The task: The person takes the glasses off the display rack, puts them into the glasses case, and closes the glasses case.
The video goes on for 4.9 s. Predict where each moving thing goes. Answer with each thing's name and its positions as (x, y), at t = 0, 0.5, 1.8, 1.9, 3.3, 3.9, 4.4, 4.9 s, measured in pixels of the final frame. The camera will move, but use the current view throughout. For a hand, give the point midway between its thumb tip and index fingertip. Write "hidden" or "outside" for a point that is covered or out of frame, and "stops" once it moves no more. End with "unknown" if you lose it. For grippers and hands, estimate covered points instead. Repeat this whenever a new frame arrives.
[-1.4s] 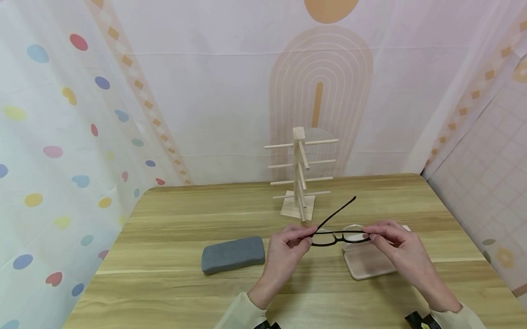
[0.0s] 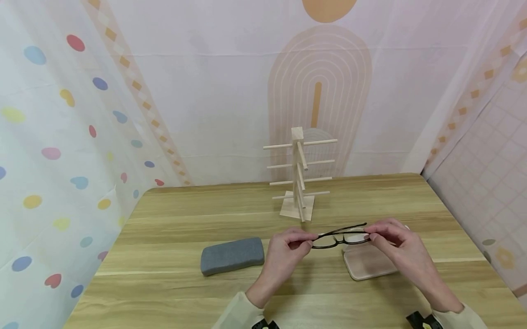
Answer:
black-framed glasses: (340, 239) (347, 237) (363, 243) (366, 245) (381, 253) (378, 255) stops
left hand: (302, 238) (307, 240) (316, 240) (319, 241) (337, 257) (335, 255) (334, 251) (332, 250)
right hand: (354, 232) (365, 231) (381, 233) (384, 234) (395, 238) (392, 244) (392, 248) (391, 249)

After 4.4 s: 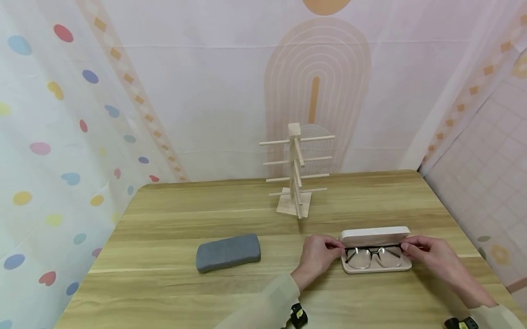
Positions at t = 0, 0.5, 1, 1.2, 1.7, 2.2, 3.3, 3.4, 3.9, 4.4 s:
left hand: (330, 249) (328, 247) (321, 238) (323, 230) (334, 228) (337, 232) (336, 247) (337, 248) (337, 252) (336, 252)
right hand: (388, 245) (387, 246) (404, 237) (402, 229) (391, 228) (389, 230) (388, 243) (388, 244) (387, 245) (385, 247)

